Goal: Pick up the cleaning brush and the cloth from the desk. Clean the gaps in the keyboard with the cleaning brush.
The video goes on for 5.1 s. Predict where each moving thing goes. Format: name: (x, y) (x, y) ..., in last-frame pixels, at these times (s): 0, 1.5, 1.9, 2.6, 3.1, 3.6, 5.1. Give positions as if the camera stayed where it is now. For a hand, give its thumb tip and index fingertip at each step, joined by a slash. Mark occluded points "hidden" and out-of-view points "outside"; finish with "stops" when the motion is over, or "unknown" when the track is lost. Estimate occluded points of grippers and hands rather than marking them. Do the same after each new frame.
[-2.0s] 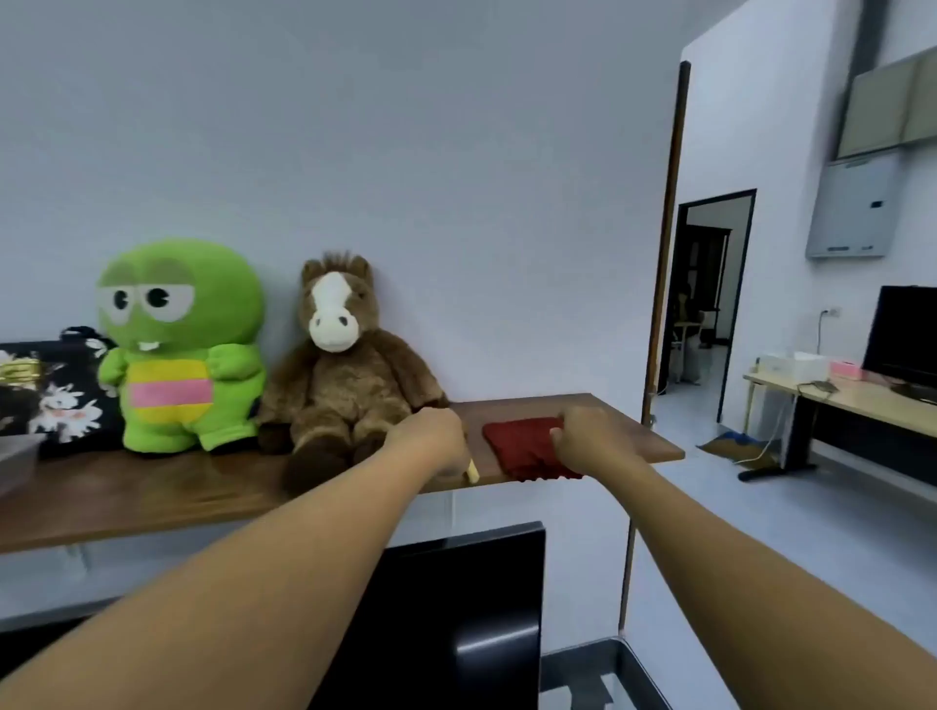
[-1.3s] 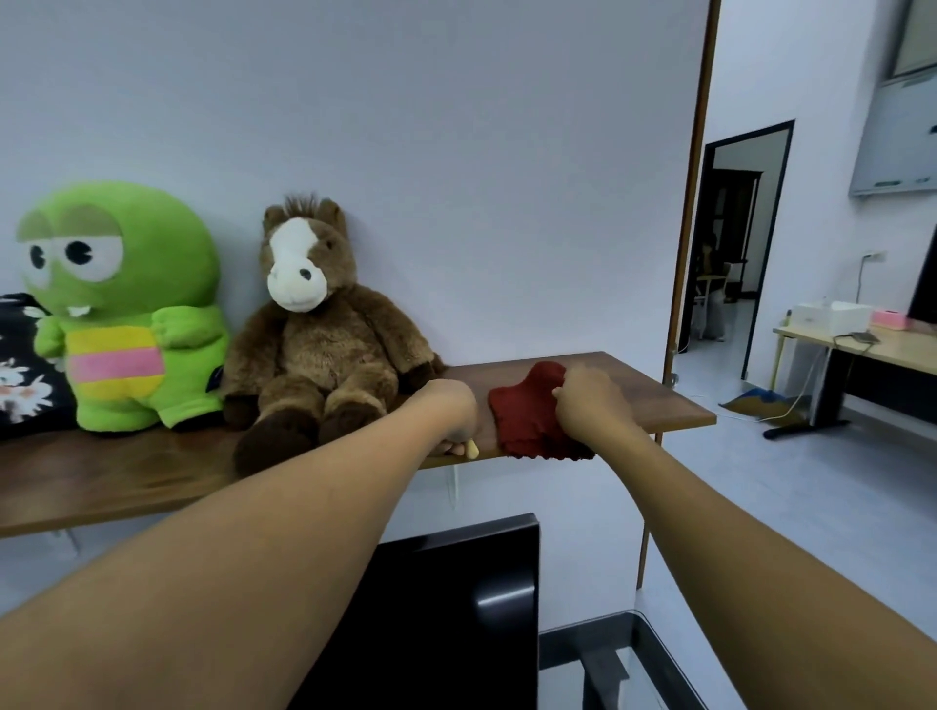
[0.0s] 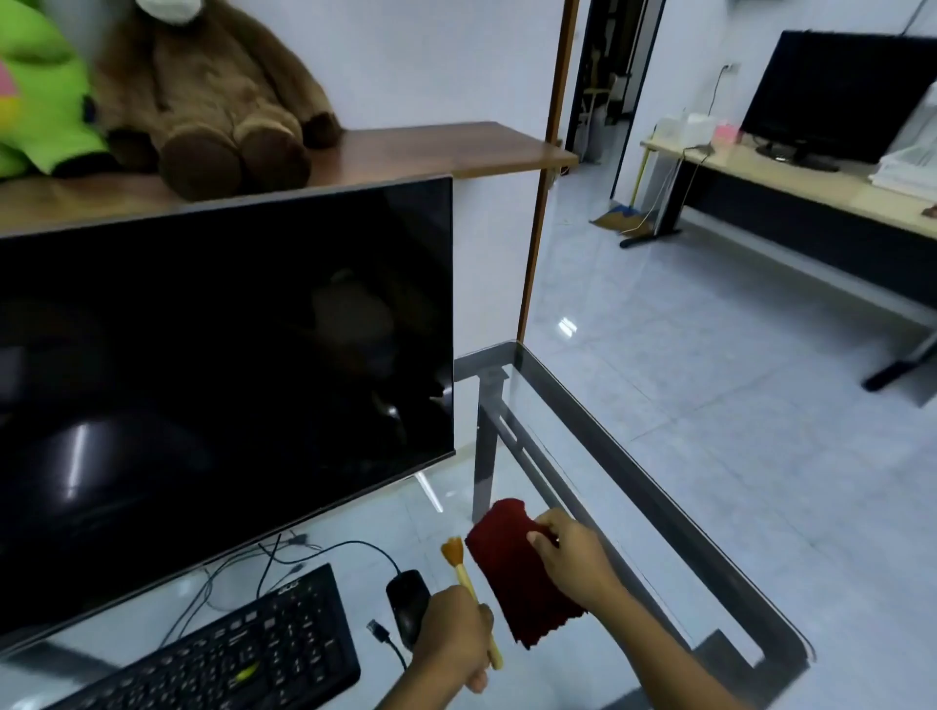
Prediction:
yellow-handled cleaning brush: (470, 597) (184, 648) outside outside outside outside outside
dark red cloth: (521, 572) (550, 556) stops
left hand: (478, 605)/(479, 635) outside/(30, 681) outside outside outside outside outside
right hand: (531, 531)/(533, 533) (212, 640)/(203, 618) outside outside outside outside outside

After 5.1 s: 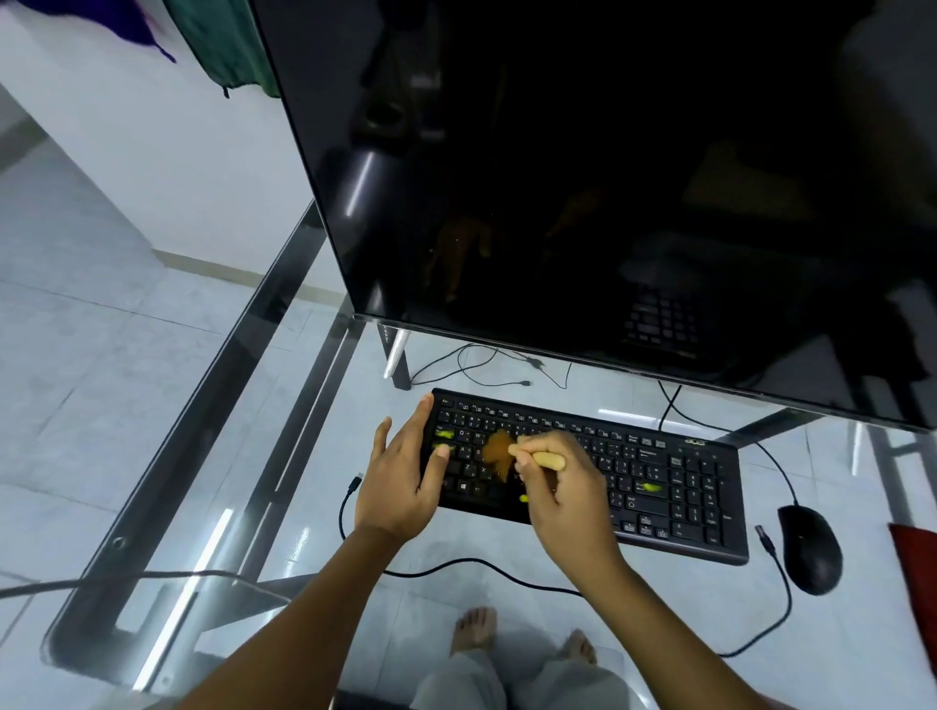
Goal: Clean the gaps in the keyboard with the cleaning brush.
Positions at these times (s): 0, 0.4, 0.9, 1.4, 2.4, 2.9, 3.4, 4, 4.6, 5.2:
yellow-handled cleaning brush: (524, 455) (476, 486) (524, 440) (567, 439) (641, 492) (643, 493) (737, 526) (819, 488) (728, 475) (792, 518)
left hand: (439, 441)/(428, 392) (435, 440)/(426, 396) (439, 445)/(422, 395) (445, 438)/(432, 393) (559, 448)/(543, 408) (587, 449)/(571, 411) (636, 473)/(607, 416) (668, 529)/(629, 418) (658, 517)/(623, 418) (650, 529)/(630, 420)
right hand: (519, 458)/(513, 458) (479, 470)/(477, 475) (532, 428)/(527, 435) (581, 428)/(572, 433) (651, 478)/(644, 482) (651, 470)/(647, 479) (766, 512)/(755, 517) (820, 483)/(808, 484) (745, 470)/(735, 474) (796, 522)/(788, 518)

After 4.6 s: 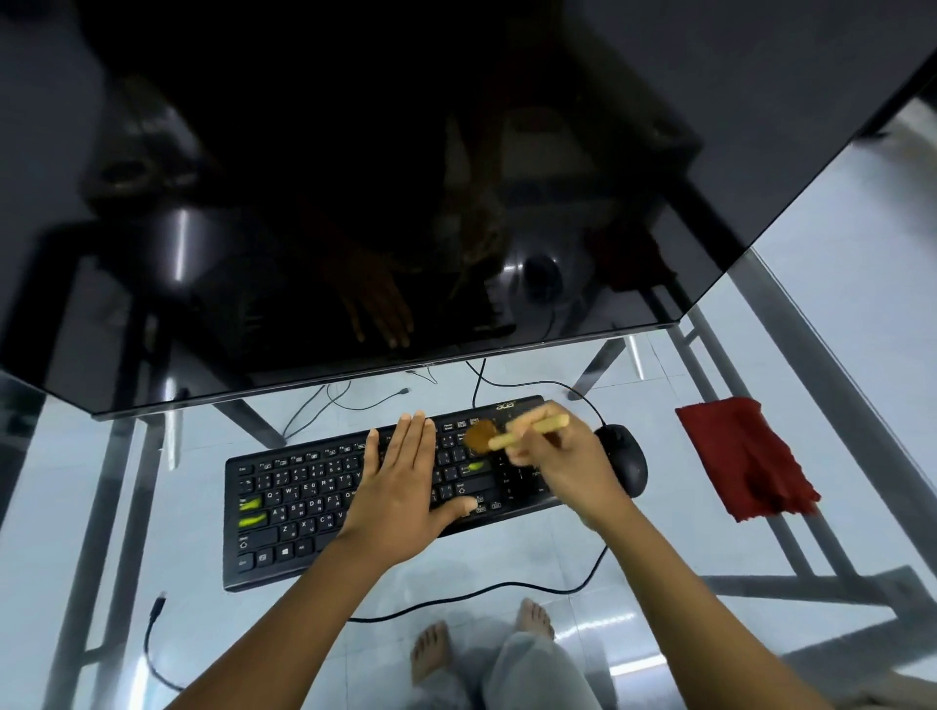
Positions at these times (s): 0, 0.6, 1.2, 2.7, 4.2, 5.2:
yellow-handled cleaning brush: (517, 433) (576, 449) (575, 456) (458, 461) (297, 502) (327, 424)
left hand: (476, 496)/(427, 414) (477, 510)/(433, 413) (478, 512)/(434, 416) (424, 519)/(368, 440) (308, 564)/(207, 483) (299, 556)/(211, 485)
right hand: (529, 423)/(522, 430) (582, 450)/(571, 451) (580, 452)/(572, 457) (471, 446)/(460, 455) (298, 494)/(286, 505) (325, 422)/(319, 425)

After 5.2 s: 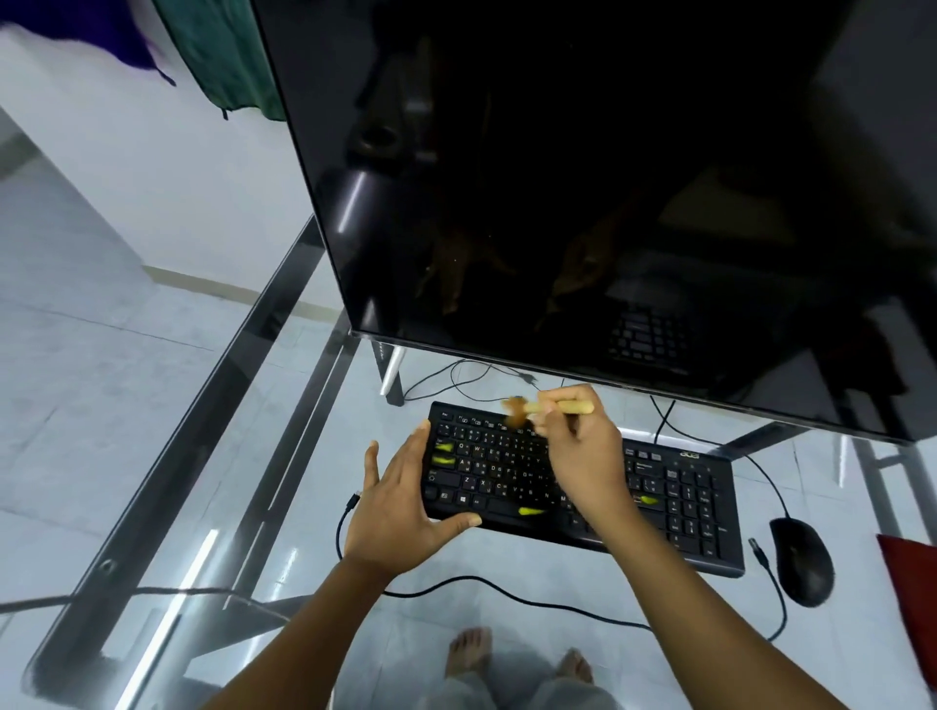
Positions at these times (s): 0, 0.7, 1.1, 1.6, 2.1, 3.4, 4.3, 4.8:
yellow-handled cleaning brush: (548, 408) (525, 398) (506, 474) (541, 458) (562, 421) (504, 483) (578, 452) (583, 468)
right hand: (546, 406)/(541, 406) (523, 401)/(516, 401) (510, 460)/(505, 464) (548, 447)/(543, 450) (561, 412)/(559, 419) (508, 462)/(504, 470) (576, 442)/(571, 448) (587, 457)/(579, 464)

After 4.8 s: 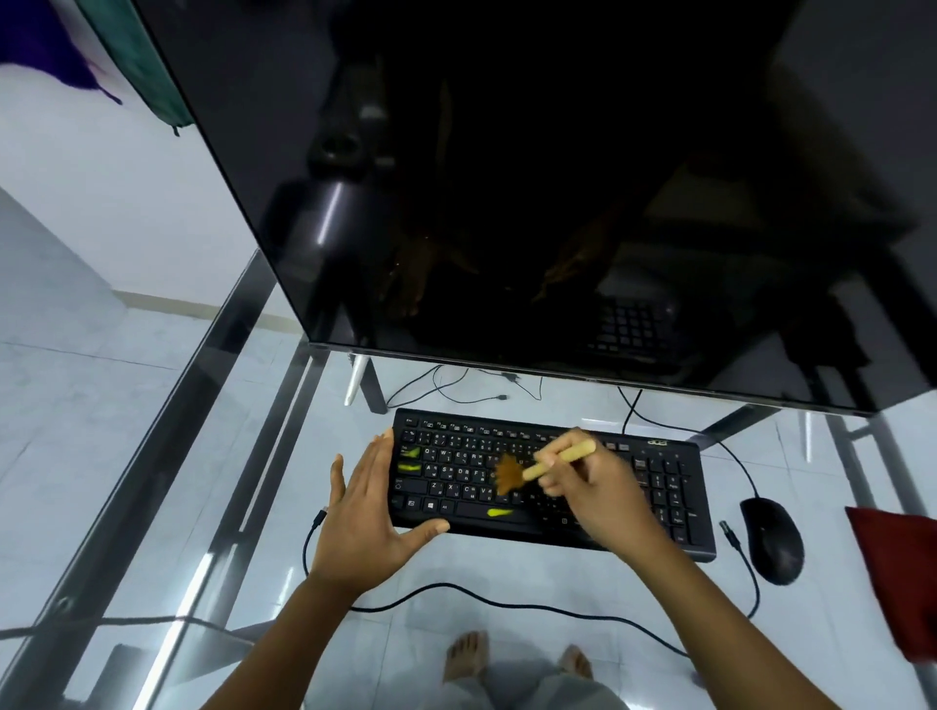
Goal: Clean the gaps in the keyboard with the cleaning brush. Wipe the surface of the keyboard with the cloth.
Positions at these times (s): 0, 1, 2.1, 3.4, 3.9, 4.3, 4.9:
yellow-handled cleaning brush: (545, 464) (606, 452) (676, 514) (813, 572) stops
dark red cloth: (900, 578) (900, 578) (900, 578) (900, 578) (906, 581) (902, 568) (647, 507)
left hand: (449, 517)/(394, 429) (563, 528)/(523, 424) (628, 540)/(598, 433) (866, 569)/(844, 483) (862, 558)/(836, 479) (809, 532)/(783, 447) (608, 547)/(580, 420)
right hand: (551, 453)/(543, 461) (617, 440)/(610, 447) (703, 499)/(694, 504) (836, 591)/(855, 603) (882, 549)/(899, 534) (915, 532)/(908, 515) (615, 525)/(607, 495)

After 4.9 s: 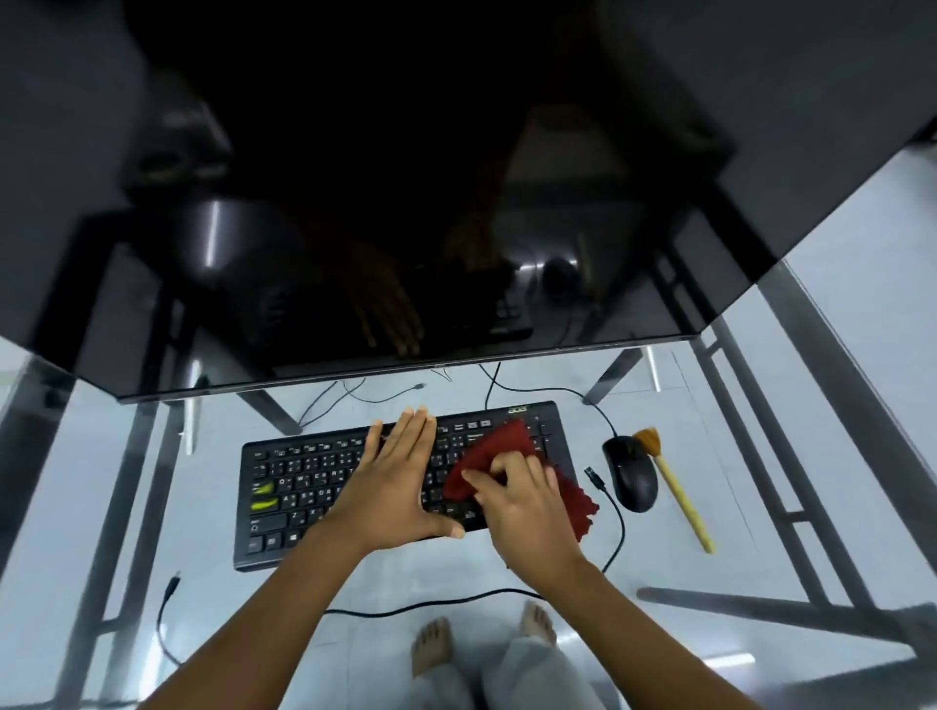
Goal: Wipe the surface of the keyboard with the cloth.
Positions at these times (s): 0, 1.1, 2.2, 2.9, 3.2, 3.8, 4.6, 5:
dark red cloth: (520, 473) (501, 454) (541, 472) (539, 446) (525, 441) (447, 493) (470, 443) (443, 454)
left hand: (470, 529)/(431, 410) (463, 529)/(406, 413) (465, 534)/(411, 415) (460, 532)/(406, 413) (459, 532)/(406, 415) (370, 575)/(333, 457) (367, 548)/(330, 432) (368, 547)/(331, 431)
right hand: (483, 502)/(470, 476) (465, 453)/(465, 433) (512, 491)/(505, 458) (528, 436)/(527, 411) (503, 428)/(503, 409) (415, 513)/(402, 484) (449, 437)/(451, 409) (398, 453)/(400, 423)

